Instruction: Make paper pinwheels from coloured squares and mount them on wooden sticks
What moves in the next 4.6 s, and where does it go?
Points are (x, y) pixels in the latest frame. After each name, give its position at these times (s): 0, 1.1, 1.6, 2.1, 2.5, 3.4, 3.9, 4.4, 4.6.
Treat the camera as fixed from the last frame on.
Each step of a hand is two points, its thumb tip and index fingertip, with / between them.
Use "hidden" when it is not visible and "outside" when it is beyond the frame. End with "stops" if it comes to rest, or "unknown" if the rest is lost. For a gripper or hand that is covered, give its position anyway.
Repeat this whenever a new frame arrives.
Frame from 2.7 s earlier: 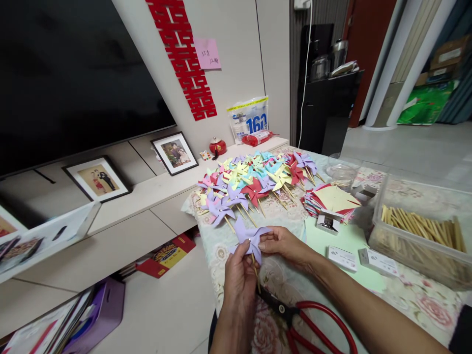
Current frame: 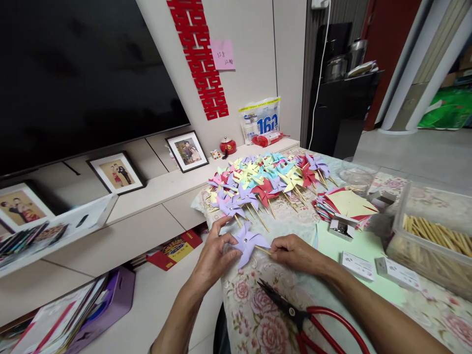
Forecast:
purple paper pinwheel on a stick: (247, 243) (262, 215) (271, 201) (259, 199) stops
yellow paper square: (351, 204) (351, 204) (351, 204) (351, 204) (351, 204) (351, 204) (351, 204) (351, 204) (337, 197)
left hand: (239, 250)/(237, 250) (257, 268)/(261, 261) (258, 274)/(265, 266) stops
right hand: (272, 256)/(276, 263) (279, 239)/(280, 241) (280, 228)/(283, 232) (271, 220)/(271, 224) (272, 220)/(273, 221) (269, 299)/(271, 297) (368, 199)/(358, 198) unknown

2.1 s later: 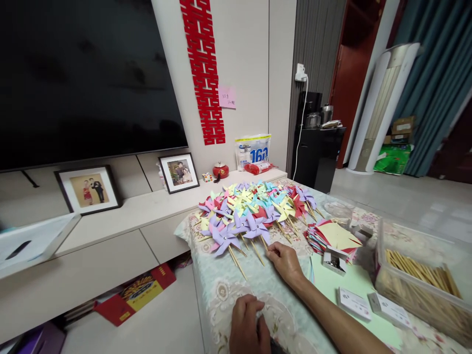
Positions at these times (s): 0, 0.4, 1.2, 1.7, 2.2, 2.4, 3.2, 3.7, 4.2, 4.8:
yellow paper square: (339, 236) (339, 236) (339, 236) (339, 236) (339, 236) (329, 229) (334, 220) (339, 211) (318, 223) (294, 247)
right hand: (268, 252)/(268, 256) (269, 251)/(269, 253) outside/(275, 350) (355, 232)/(346, 231) unknown

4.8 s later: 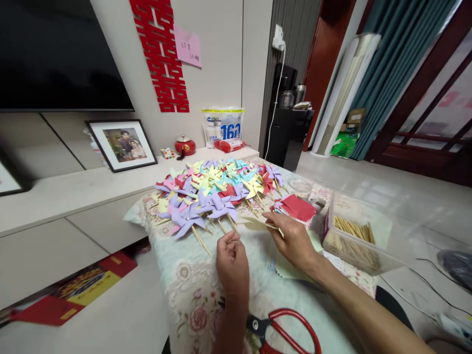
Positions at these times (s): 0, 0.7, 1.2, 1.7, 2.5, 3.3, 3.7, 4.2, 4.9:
yellow paper square: (257, 223) (235, 272) (235, 268) (242, 266) (241, 269) (235, 279) (234, 281) (238, 281) (233, 285)
left hand: (238, 242)/(233, 235) (231, 288)/(233, 287) (225, 277)/(221, 269) (240, 291)/(246, 280) (232, 303)/(240, 284) (237, 326)/(245, 324) (236, 323)/(245, 301) (233, 324)/(246, 296) (232, 324)/(244, 304)
right hand: (273, 229)/(262, 219) (255, 275)/(241, 254) (248, 267)/(240, 245) (260, 259)/(248, 249) (261, 278)/(256, 283) (245, 264)/(250, 262) (248, 263)/(249, 258) (249, 259)/(249, 258) (241, 264)/(234, 271)

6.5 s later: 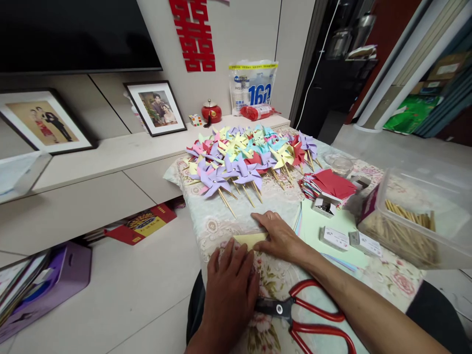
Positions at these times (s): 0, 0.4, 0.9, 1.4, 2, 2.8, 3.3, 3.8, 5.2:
yellow paper square: (249, 241) (250, 242) (250, 243) (251, 242) (253, 233) (270, 234) (264, 221) (262, 223) (263, 233)
left hand: (254, 271)/(257, 255) (254, 273)/(257, 256) (252, 275)/(255, 258) (246, 274)/(253, 257) (246, 259)/(241, 242) (263, 239)/(260, 244) (257, 224)/(256, 228) (256, 227)/(257, 231) (252, 228)/(249, 219)
right hand: (256, 246)/(252, 215) (265, 238)/(252, 216) (258, 243)/(252, 216) (260, 244)/(252, 230) (260, 240)/(260, 240) (262, 229)/(270, 231) (275, 211)/(265, 220) (269, 226)/(261, 222) (265, 233)/(265, 237)

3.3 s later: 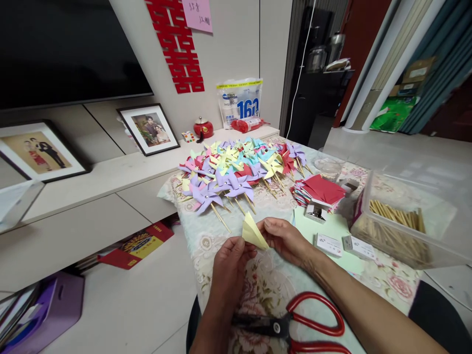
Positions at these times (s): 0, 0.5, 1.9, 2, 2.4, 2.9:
yellow paper square: (254, 234) (252, 236) (254, 247) (254, 247) (251, 243) (240, 239)
left hand: (247, 238)/(248, 242) (246, 242)/(248, 245) (243, 243)/(240, 233) (247, 246)/(240, 233) (247, 246)/(239, 235) (244, 246)/(239, 241)
right hand: (263, 224)/(256, 234) (258, 240)/(252, 235) (254, 247)/(255, 251) (254, 249)/(254, 252) (258, 230)/(251, 224) (254, 248)/(248, 231)

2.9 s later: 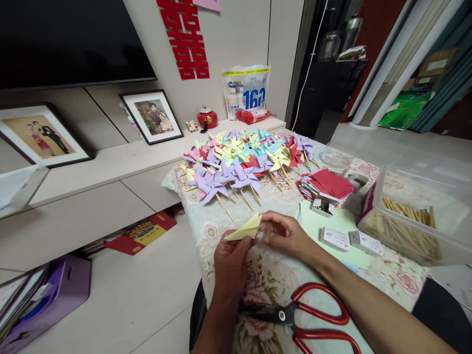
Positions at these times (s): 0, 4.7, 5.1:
yellow paper square: (247, 229) (245, 298) (235, 293)
red-handled scissors: (293, 316) (324, 331) (291, 275)
left hand: (252, 236)/(246, 231) (233, 289)/(229, 289) (236, 300)/(222, 273)
right hand: (262, 239)/(256, 221) outside (265, 290)/(267, 276)

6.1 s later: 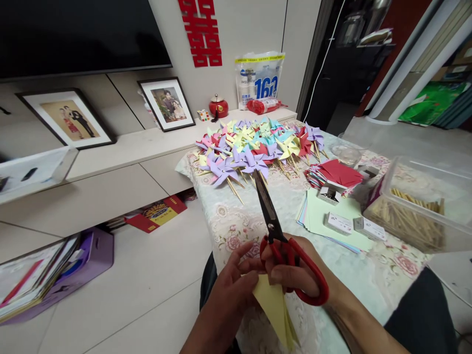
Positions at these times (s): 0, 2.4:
yellow paper square: (274, 307) (237, 271)
left hand: (259, 272)/(256, 246) (231, 262)/(231, 265)

